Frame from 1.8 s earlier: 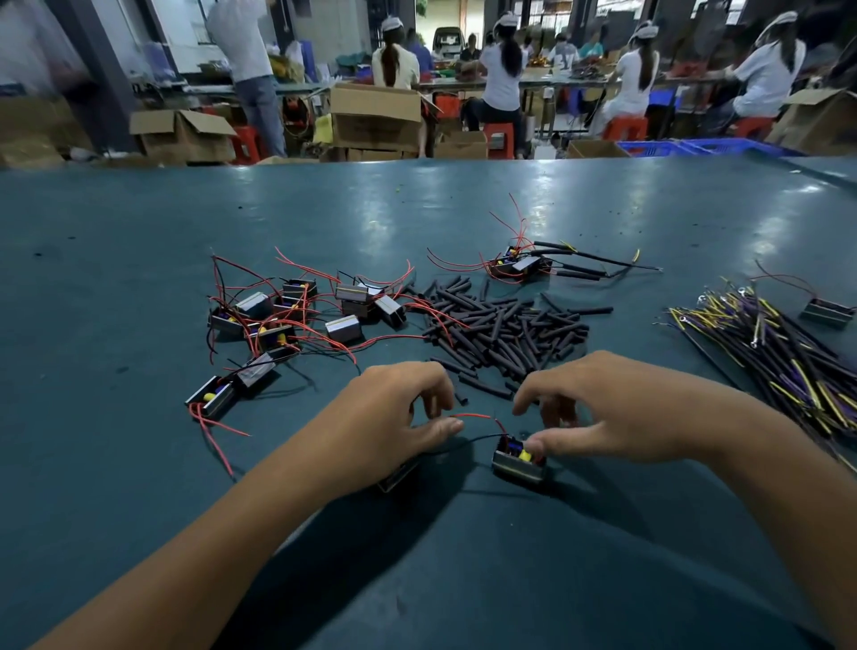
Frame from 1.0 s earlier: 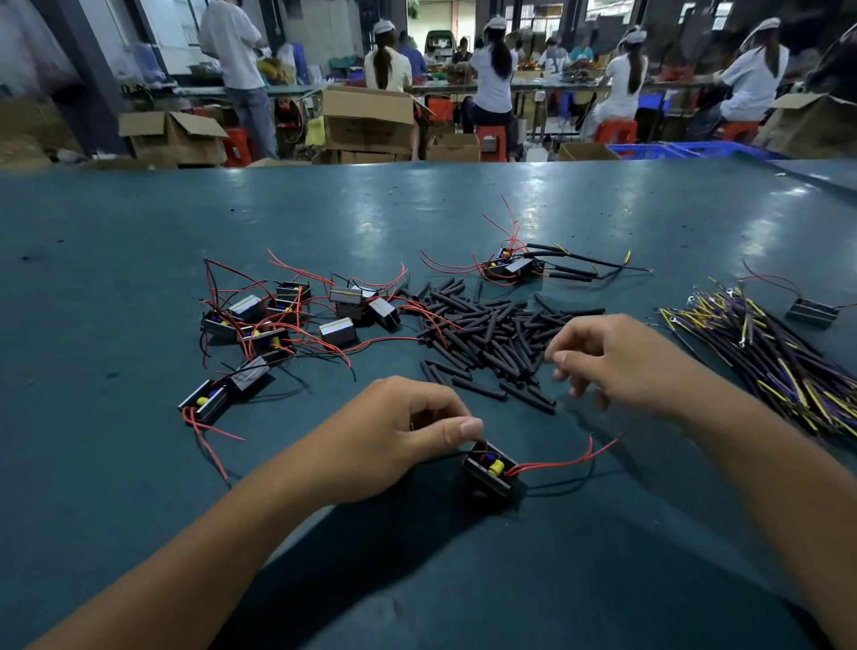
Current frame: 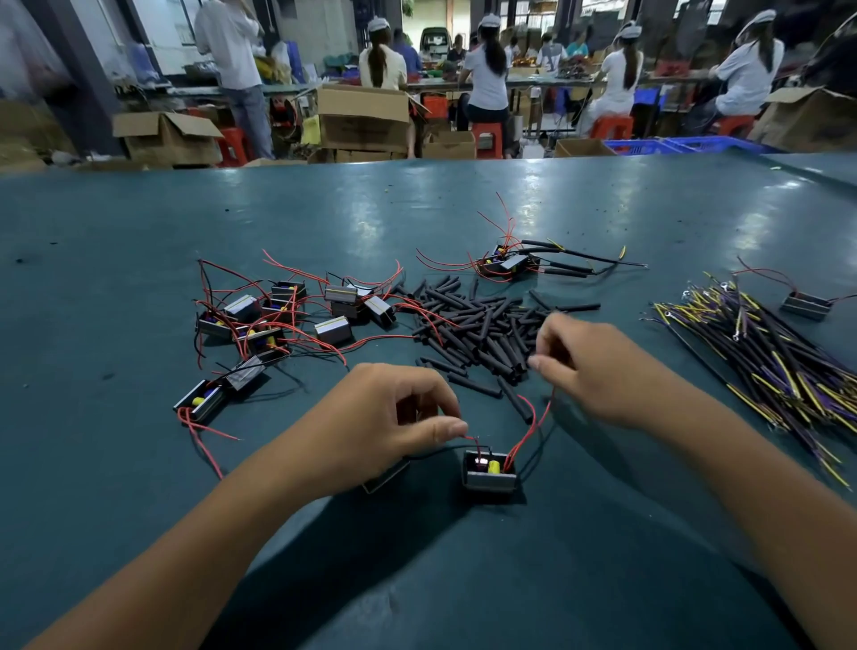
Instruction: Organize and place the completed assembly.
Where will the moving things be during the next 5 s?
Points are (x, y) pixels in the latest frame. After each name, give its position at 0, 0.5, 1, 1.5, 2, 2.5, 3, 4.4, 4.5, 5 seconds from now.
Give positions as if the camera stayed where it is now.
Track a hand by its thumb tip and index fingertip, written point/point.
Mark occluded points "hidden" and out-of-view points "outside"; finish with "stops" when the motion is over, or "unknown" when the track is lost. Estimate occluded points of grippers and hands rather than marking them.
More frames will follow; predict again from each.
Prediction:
small black module with red and black wires: (489, 472) (488, 477) (488, 474) (497, 453) (477, 464) (468, 457) (463, 457) (456, 452) stops
small black module with red and black wires: (384, 476) (384, 476) (384, 476) (395, 479) (406, 482) (405, 477) (412, 476) (403, 473) (402, 473) (414, 477)
left hand: (462, 427)/(452, 428) (458, 454)/(449, 439) (468, 460)/(462, 427) (493, 425)/(477, 422) (488, 420)/(479, 419) (478, 405)/(474, 413) (485, 417)/(483, 419) (468, 395)/(474, 402) (470, 394)/(473, 401) (470, 395)/(471, 395)
right hand: (529, 359)/(542, 359) (513, 336)/(500, 335) (482, 430)/(479, 419) (480, 414)/(486, 415) (487, 411)/(495, 412) (492, 385)/(490, 401) (471, 375)/(504, 420) (487, 382)/(484, 390) (483, 380)/(486, 390) (475, 374)/(479, 384)

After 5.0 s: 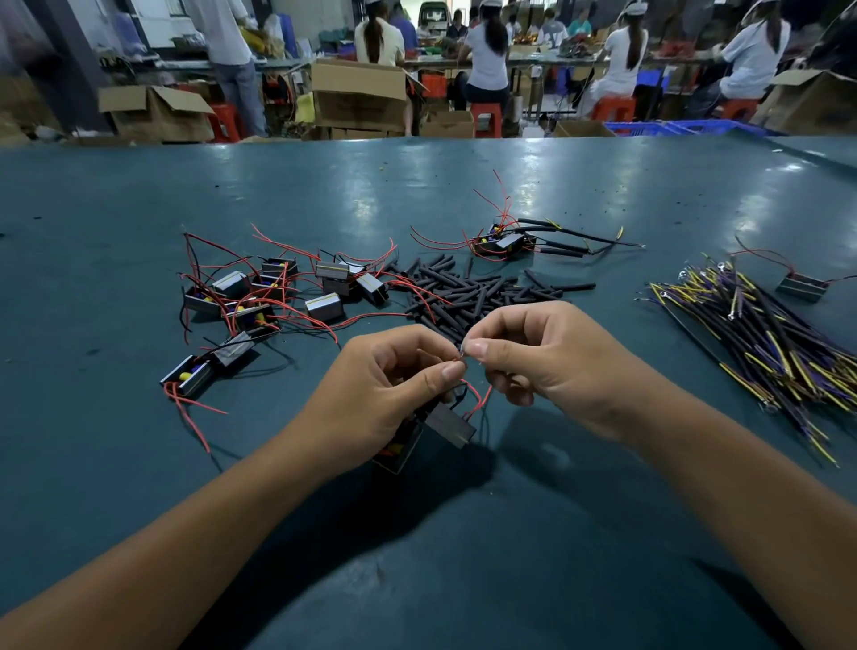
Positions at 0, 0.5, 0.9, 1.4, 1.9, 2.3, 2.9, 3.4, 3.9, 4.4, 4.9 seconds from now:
small black module with red and black wires: (450, 425) (446, 417) (442, 409) (444, 412) (445, 409) (444, 412) (441, 416) (439, 416) (428, 423) (437, 427) (430, 422)
small black module with red and black wires: (398, 446) (400, 440) (394, 441) (390, 442) (393, 443) (391, 446) (386, 447) stops
right hand: (465, 350)/(469, 360) (474, 349)/(477, 358) (495, 351)/(501, 356) (463, 351)/(468, 362) (475, 363)/(481, 372) (479, 362)/(477, 374) (475, 365)/(475, 373) (471, 369)/(471, 377) (467, 371)/(463, 371) (471, 359)/(470, 368) (465, 367)/(473, 389)

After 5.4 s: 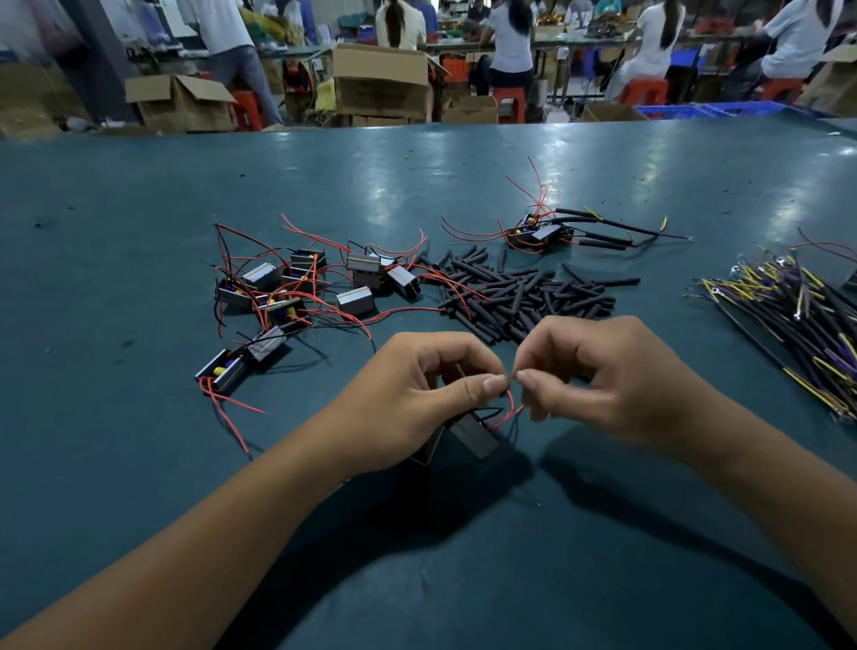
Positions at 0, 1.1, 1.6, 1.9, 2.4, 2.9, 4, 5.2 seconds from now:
small black module with red and black wires: (473, 434) (465, 436) (457, 400) (450, 398) (452, 428) (451, 400) stops
small black module with red and black wires: (427, 449) (415, 467) (412, 467) (410, 468) (406, 468) (413, 473) stops
left hand: (503, 380)/(498, 388) (501, 386)/(497, 395) (484, 379)/(487, 393) (489, 386)/(488, 393) (489, 382)/(487, 391) (491, 384)/(488, 394) (496, 382)/(492, 393) (487, 384)/(493, 391)
right hand: (515, 370)/(524, 378) (521, 375)/(530, 390) (510, 395)/(524, 402) (509, 386)/(521, 401) (510, 358)/(513, 392) (510, 364)/(529, 385) (507, 375)/(530, 404) (511, 391)/(518, 401)

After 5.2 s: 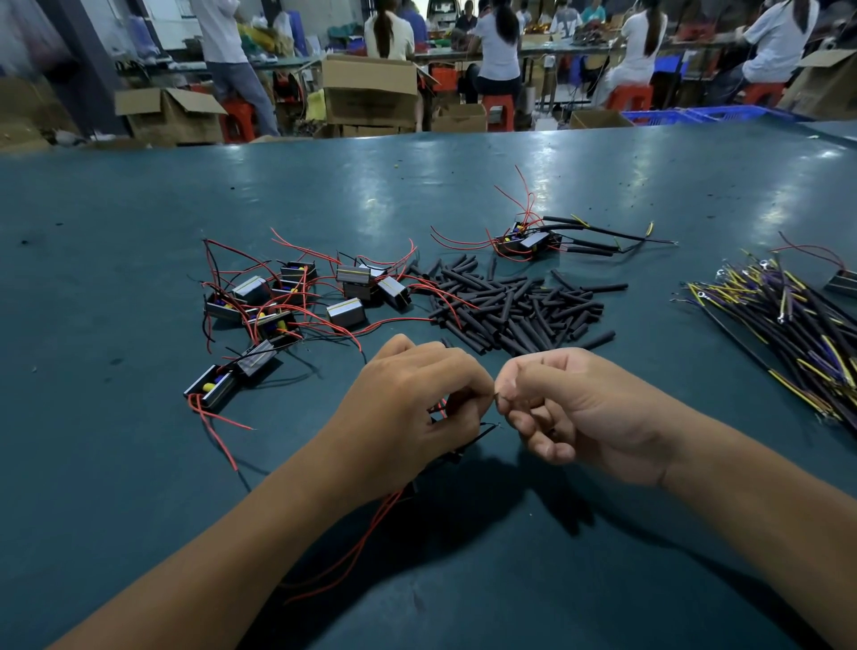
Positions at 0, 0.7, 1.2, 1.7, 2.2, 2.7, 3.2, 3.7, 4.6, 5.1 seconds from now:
left hand: (474, 396)/(480, 403) (479, 394)/(485, 398) (473, 390)/(474, 399) (482, 386)/(473, 403) (479, 383)/(470, 402) (472, 391)/(475, 400) (478, 385)/(481, 397) (472, 372)/(469, 392) (475, 369)/(469, 388) (472, 384)/(475, 391)
right hand: (498, 403)/(504, 413) (494, 389)/(508, 404) (505, 380)/(510, 413) (501, 398)/(523, 412) (496, 408)/(514, 420) (499, 386)/(508, 401) (508, 368)/(516, 391) (496, 391)/(515, 410) (498, 396)/(512, 404) (507, 386)/(513, 396)

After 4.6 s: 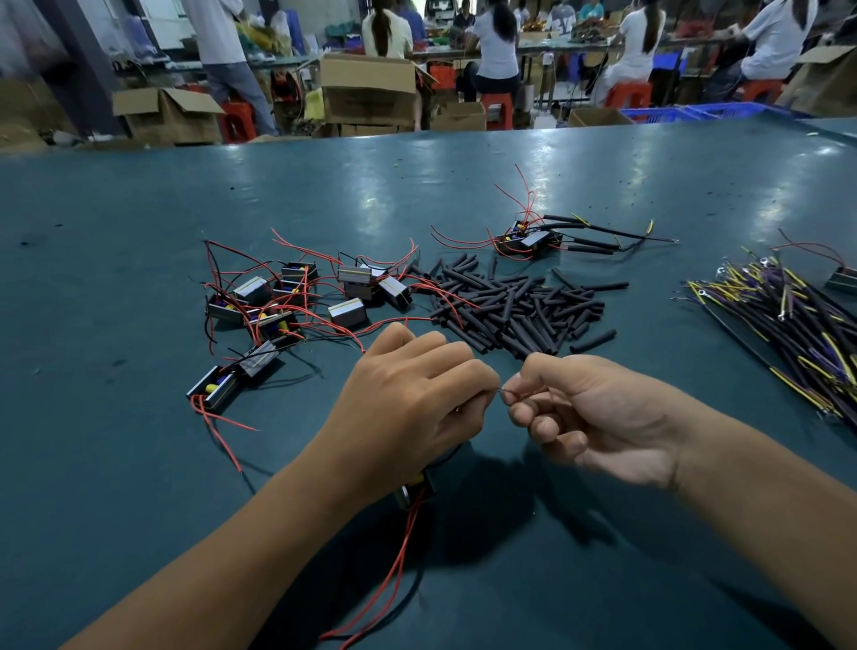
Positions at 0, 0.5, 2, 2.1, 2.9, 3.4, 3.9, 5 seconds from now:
small black module with red and black wires: (444, 403) (441, 399) (467, 427) (467, 430) (460, 433) (459, 432) (456, 432) (447, 422)
left hand: (478, 368)/(472, 387) (475, 383)/(478, 390) (495, 406)/(495, 401) (488, 396)/(491, 406) (485, 399)/(480, 411) (487, 397)/(482, 412) (486, 402)/(481, 413) (482, 410)/(472, 419)
right hand: (501, 395)/(515, 403) (510, 385)/(516, 395) (495, 394)/(496, 379) (497, 395)/(498, 377) (492, 399)/(497, 407) (494, 402)/(498, 399) (500, 369)/(522, 397) (495, 355)/(520, 406)

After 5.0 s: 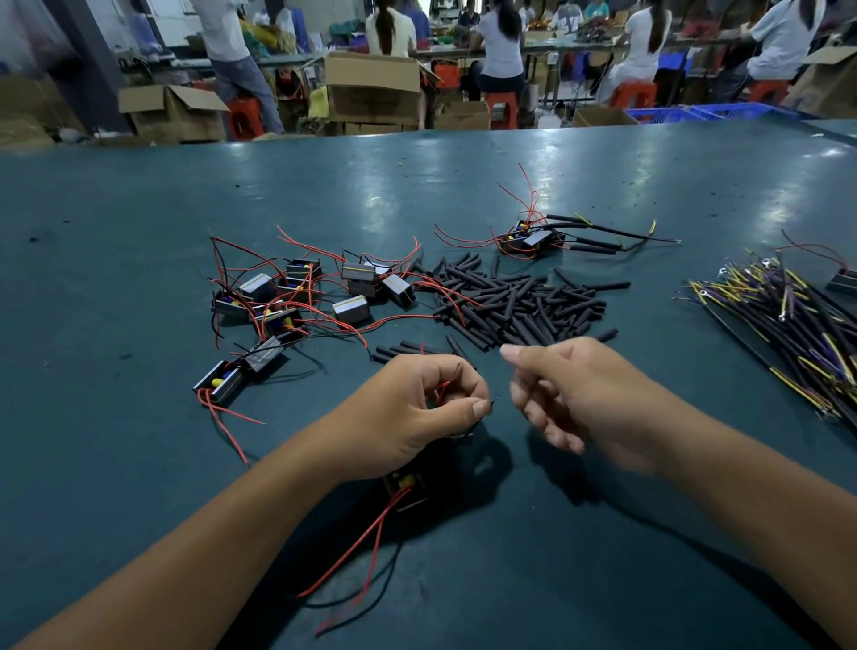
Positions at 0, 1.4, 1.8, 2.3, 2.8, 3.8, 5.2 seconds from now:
right hand: (497, 352)/(522, 403) (493, 379)/(503, 416) (493, 406)/(513, 416) (511, 368)/(521, 387) (494, 401)/(509, 423) (499, 393)/(504, 422) (505, 411)/(517, 416)

